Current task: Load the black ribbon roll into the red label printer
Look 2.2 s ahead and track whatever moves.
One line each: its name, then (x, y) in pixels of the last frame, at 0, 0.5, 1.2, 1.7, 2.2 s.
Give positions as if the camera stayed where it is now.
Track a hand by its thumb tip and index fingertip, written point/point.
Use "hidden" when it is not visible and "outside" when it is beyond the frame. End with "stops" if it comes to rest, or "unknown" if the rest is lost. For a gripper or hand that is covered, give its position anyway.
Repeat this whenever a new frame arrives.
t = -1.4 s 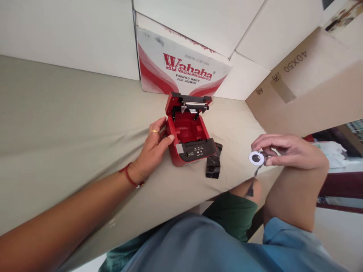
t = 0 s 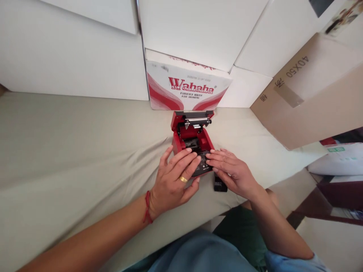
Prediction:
red label printer with black hinged lid: (192, 142) (192, 142) (197, 145) (196, 145) (196, 148)
left hand: (195, 174)/(205, 159) (195, 174)/(207, 171) (195, 176)/(208, 173) (192, 175)/(205, 164) (182, 158)/(191, 150)
right hand: (215, 169)/(203, 165) (216, 175)/(206, 172) (209, 112)/(198, 119) (215, 149)/(200, 147) (219, 146)/(202, 146)

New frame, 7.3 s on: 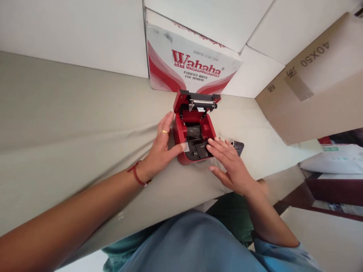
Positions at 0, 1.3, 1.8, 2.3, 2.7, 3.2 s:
left hand: (186, 143)/(175, 112) (192, 163)/(213, 159) (177, 142)/(193, 133) (185, 146)/(175, 109) (187, 148)/(178, 111) (188, 146)/(178, 112)
right hand: (210, 166)/(205, 145) (223, 127)/(206, 131) (223, 130)/(205, 133) (217, 165)/(205, 157) (215, 165)/(206, 156) (203, 124)/(196, 129)

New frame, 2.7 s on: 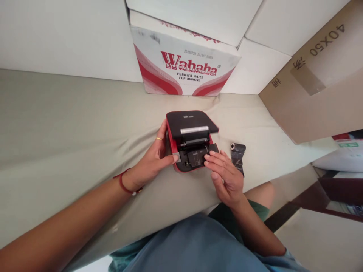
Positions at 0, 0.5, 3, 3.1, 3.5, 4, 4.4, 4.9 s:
black ribbon roll with white core: (238, 149) (238, 149) (195, 135) (194, 135) (192, 136) (188, 140) stops
black ribbon roll with white core: (193, 150) (190, 139) (218, 179) stops
left hand: (180, 156)/(170, 117) (181, 154)/(171, 117) (184, 154)/(176, 118) (184, 154)/(176, 119) (184, 155)/(176, 118) (182, 153)/(173, 118) (188, 173)/(198, 157) (189, 172)/(204, 166)
right hand: (210, 173)/(199, 164) (197, 129)/(191, 134) (199, 137)/(195, 131) (198, 137)/(193, 130) (194, 136)/(188, 129) (207, 180)/(194, 168) (209, 188)/(198, 171) (218, 105)/(208, 90)

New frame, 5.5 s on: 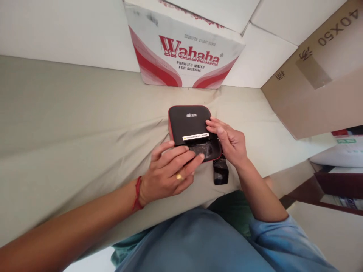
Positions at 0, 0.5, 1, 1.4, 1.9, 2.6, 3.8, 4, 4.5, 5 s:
black ribbon roll with white core: (188, 133) (188, 133) (188, 133) (188, 133) (191, 134) (227, 124) (244, 150) stops
black ribbon roll with white core: (221, 171) (221, 171) (221, 171) (221, 171) (221, 171) (221, 171) (245, 167) (238, 154) (191, 130) (187, 131)
left hand: (189, 167)/(205, 159) (172, 148)/(190, 137) (179, 150)/(171, 110) (181, 150)/(173, 112) (157, 132)/(162, 128) (164, 134)/(161, 132) (167, 135)/(152, 146) (163, 133)/(160, 135) (190, 171)/(201, 168) (194, 166)/(204, 165)
right hand: (218, 129)/(202, 130) (218, 127)/(202, 130) (214, 170)/(202, 161) (214, 170)/(203, 160) (199, 126)/(192, 128) (220, 136)/(218, 123) (249, 169)/(238, 163) (243, 162)/(229, 151) (197, 130)/(189, 121) (191, 130)/(184, 122)

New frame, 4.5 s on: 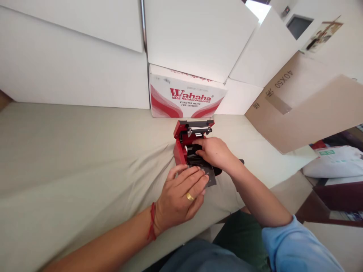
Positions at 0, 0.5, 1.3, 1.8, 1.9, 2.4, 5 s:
red label printer with black hinged lid: (192, 148) (192, 148) (192, 148) (194, 149) (195, 151) (196, 156) (194, 150)
black ribbon roll with white core: (194, 151) (192, 151) (194, 150) (194, 150) (194, 150) hidden (233, 146)
left hand: (199, 185)/(208, 180) (201, 181)/(210, 179) (197, 180)/(205, 174) (196, 179)/(203, 175) (196, 180)/(203, 175) (194, 180)/(201, 165) unknown
right hand: (199, 150)/(191, 143) (195, 150)/(188, 144) (216, 182)/(206, 179) (210, 117)/(201, 112) (211, 120)/(199, 124) (214, 160)/(204, 152) (236, 152)/(233, 145)

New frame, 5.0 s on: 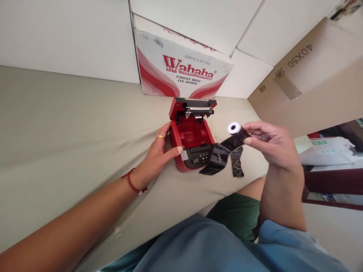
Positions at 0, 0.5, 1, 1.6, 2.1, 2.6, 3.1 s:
black ribbon roll with white core: (237, 157) (237, 157) (240, 150) (219, 141) (190, 133) (191, 136) (191, 136)
black ribbon roll with white core: (238, 132) (223, 178) stops
right hand: (238, 140)/(236, 131) (236, 143)/(233, 140) (236, 149)/(233, 145) (219, 143)/(213, 133) (196, 133)/(189, 127) (210, 162)/(199, 158) (213, 168)/(202, 163)

